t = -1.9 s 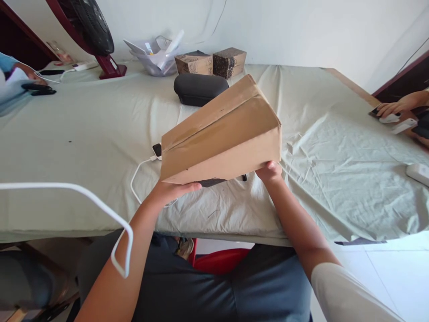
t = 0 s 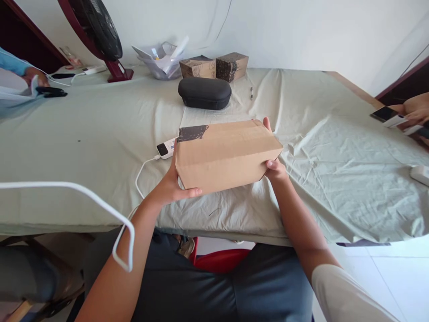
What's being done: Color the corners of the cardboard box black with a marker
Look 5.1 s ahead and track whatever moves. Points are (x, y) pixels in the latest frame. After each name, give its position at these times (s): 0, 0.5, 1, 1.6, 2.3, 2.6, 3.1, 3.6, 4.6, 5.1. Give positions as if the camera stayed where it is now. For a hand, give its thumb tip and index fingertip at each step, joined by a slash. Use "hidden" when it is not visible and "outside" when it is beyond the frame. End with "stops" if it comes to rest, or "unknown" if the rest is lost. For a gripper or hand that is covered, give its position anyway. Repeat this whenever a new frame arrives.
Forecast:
cardboard box with a blackened corner: (227, 156) (219, 133) (230, 141) (212, 160) (203, 147) (186, 140) (203, 149) (210, 149) (214, 149) (214, 149)
black marker: (245, 175) (245, 175) hidden hidden hidden (243, 167) (244, 157) (256, 164) (243, 165) (243, 165)

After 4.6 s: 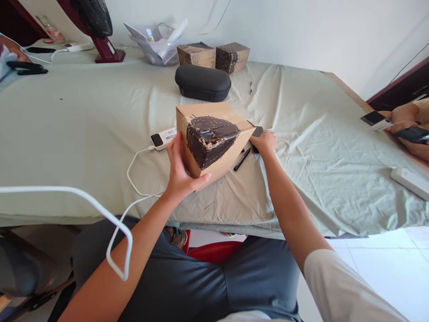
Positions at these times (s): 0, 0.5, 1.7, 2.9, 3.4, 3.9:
right hand: (249, 138)/(265, 135) (250, 138)/(264, 137) (251, 137)/(266, 133) (251, 151)/(243, 143) (242, 172)/(228, 144) (247, 161)/(236, 161)

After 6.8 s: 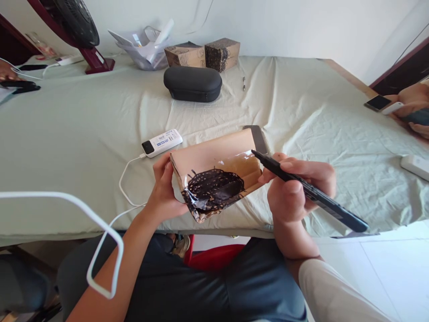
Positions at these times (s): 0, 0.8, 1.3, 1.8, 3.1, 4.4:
black marker: (310, 191) (255, 164) (242, 158) (244, 145) (213, 186) (209, 184)
black marker cap: hidden hidden (234, 152) (234, 155) (199, 185) (198, 182)

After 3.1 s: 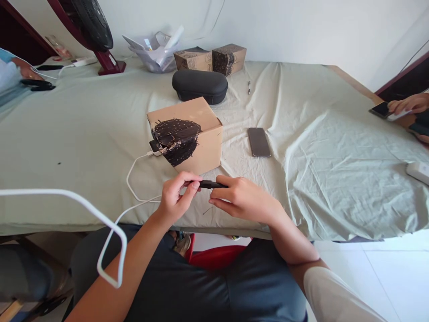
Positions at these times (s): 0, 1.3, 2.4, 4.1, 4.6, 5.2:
cardboard box with a blackened corner: (188, 136) (188, 136) (176, 132) hidden (204, 141) (202, 140)
black marker: (217, 185) (213, 183) (237, 172) stops
black marker cap: (204, 183) (202, 180) (227, 161) stops
dark smartphone: (259, 142) (259, 142) (258, 141) (156, 231) (166, 225) (182, 218)
left hand: (197, 182)/(201, 182) (202, 186)/(203, 176) (181, 162)/(126, 116) unknown
right hand: (210, 200)/(216, 204) (212, 201)/(223, 208) (245, 154)/(255, 142) (197, 190)/(166, 183) (204, 174)/(164, 184) (213, 183)/(181, 178)

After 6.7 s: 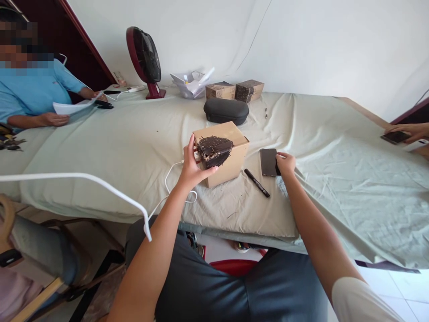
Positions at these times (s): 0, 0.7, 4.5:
cardboard box with a blackened corner: (221, 153) (220, 151) (245, 159)
left hand: (218, 169)/(192, 135) (217, 170)/(191, 136) (204, 158)/(215, 159)
right hand: (277, 157)/(276, 155) (277, 158)/(276, 158) (277, 201)/(295, 143)

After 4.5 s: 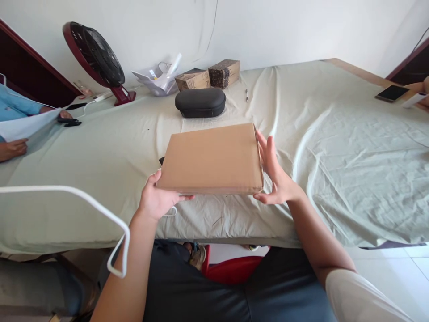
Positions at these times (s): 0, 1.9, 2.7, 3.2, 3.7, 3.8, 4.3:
cardboard box with a blackened corner: (211, 161) (189, 169) (210, 170) (201, 174) (204, 166) (202, 169) (196, 168)
black marker: (237, 188) (237, 188) (237, 188) (237, 188) (237, 188) (237, 188) (241, 170)
left hand: (163, 170)/(183, 164) (161, 179)/(180, 164) (170, 193)/(173, 158) (183, 195)/(165, 158) (192, 213)/(165, 156) (201, 199)/(158, 154) (200, 195)/(155, 153)
right hand: (253, 206)/(265, 131) (225, 222)/(216, 188) unknown

